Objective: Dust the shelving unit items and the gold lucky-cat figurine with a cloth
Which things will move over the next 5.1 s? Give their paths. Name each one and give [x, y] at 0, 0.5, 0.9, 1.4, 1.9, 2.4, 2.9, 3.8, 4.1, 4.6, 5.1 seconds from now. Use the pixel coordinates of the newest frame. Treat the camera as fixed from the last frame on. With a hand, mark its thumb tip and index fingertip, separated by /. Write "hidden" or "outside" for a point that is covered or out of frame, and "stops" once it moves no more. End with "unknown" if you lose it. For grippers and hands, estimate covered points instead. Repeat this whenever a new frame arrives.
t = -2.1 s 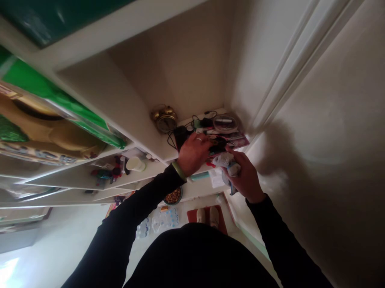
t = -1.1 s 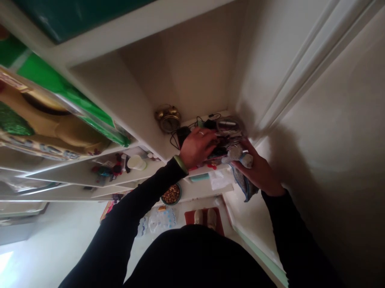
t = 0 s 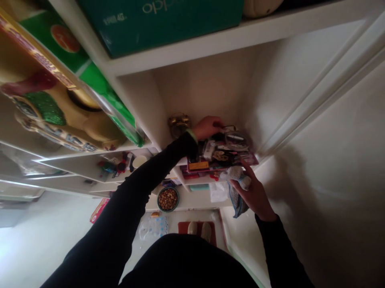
grey cloth with blue trim: [237, 186] [238, 186] [245, 193] [224, 175] [218, 181] [217, 183] [239, 179] [231, 194] [232, 194] [232, 193] [232, 187]
left hand: [220, 131]/[224, 130] [214, 140]/[218, 139] [213, 145]/[214, 145] [212, 151]/[222, 148] [219, 162]/[224, 157] [214, 159]/[218, 152] [195, 137]/[201, 135] [214, 125]/[213, 133] [205, 129]/[208, 125] [203, 174]/[188, 148] [193, 164]/[185, 145]
right hand: [230, 178]/[238, 158] [230, 178]/[238, 158] [248, 173]/[233, 159] [217, 173]/[219, 151] [217, 180]/[210, 158] [214, 181]/[210, 158] [239, 161]/[238, 156] [226, 177]/[226, 176] [227, 178]/[228, 176] [230, 178]/[232, 172] [225, 176]/[230, 170]

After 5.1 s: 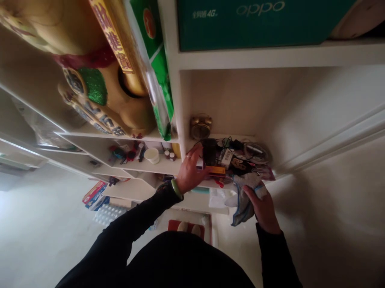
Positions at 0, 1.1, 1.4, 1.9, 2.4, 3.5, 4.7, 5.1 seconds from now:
grey cloth with blue trim: [245, 197] [238, 193] [234, 186] [239, 179] [240, 185] [231, 195] [204, 181] [250, 185]
gold twin-bell alarm clock: [201, 128] [205, 126] [213, 118] [210, 122] [207, 125] [198, 145] [196, 134] [197, 130]
flat box piled with cables and small items: [235, 160] [235, 147] stops
left hand: [209, 166]/[205, 146] [218, 120]/[211, 117] [216, 108]/[214, 107] unknown
right hand: [241, 184]/[245, 179] [235, 183]/[235, 176] [234, 172]/[232, 168] [235, 162]/[233, 160] [236, 170]/[234, 165] [227, 182]/[222, 174] [205, 171]/[205, 160] [256, 175]/[255, 171]

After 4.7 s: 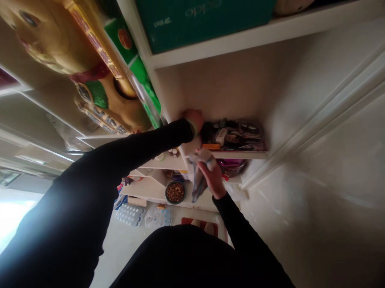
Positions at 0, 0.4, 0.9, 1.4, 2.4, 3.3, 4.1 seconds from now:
grey cloth with blue trim: [200, 170] [248, 173] [248, 174] [245, 172] [242, 171] [243, 174] [229, 185]
left hand: [198, 127]/[198, 125] [207, 153]/[212, 137] [210, 146]/[214, 135] [226, 122]/[228, 124] [246, 145]/[250, 145] [244, 123]/[246, 124] [216, 141]/[219, 136]
right hand: [199, 160]/[201, 151] [252, 161]/[254, 159] [256, 161]/[257, 160] [238, 164]/[255, 149] [236, 167]/[254, 150] [236, 168]/[256, 151] [225, 175]/[232, 166]

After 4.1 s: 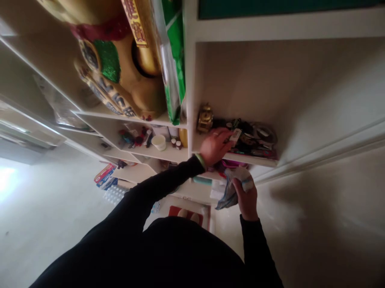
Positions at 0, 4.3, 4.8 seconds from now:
grey cloth with blue trim: [233, 186] hidden [185, 196]

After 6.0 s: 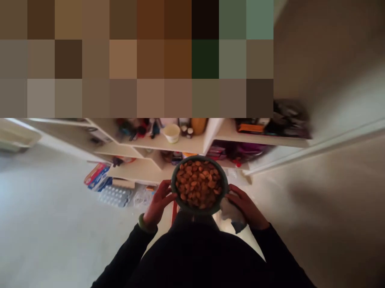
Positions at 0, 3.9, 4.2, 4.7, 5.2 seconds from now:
grey cloth with blue trim: [233, 213] hidden [158, 176] [152, 181] [147, 168]
right hand: [223, 193]/[224, 196] [210, 75]/[251, 40] [196, 61]/[254, 21] [217, 49]/[234, 44] [231, 54]/[245, 56]

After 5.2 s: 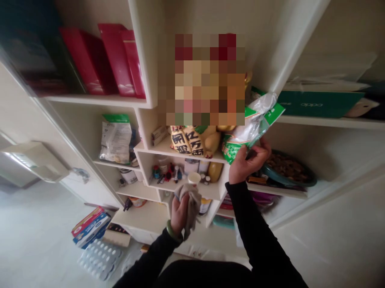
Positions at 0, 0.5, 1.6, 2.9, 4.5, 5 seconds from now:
grey cloth with blue trim: [190, 205] [218, 191] [227, 221] [252, 214] hidden hidden
green packet of gloves: [253, 126] [282, 140] [275, 197] [314, 180] outside [329, 38]
left hand: [188, 190]/[189, 189] [220, 173]/[219, 169] [233, 205]/[227, 191] [258, 191]/[252, 191] unknown
right hand: [243, 148]/[249, 150] [261, 168]/[270, 172] [256, 210]/[255, 208] [292, 195]/[289, 192] outside outside/[347, 53]

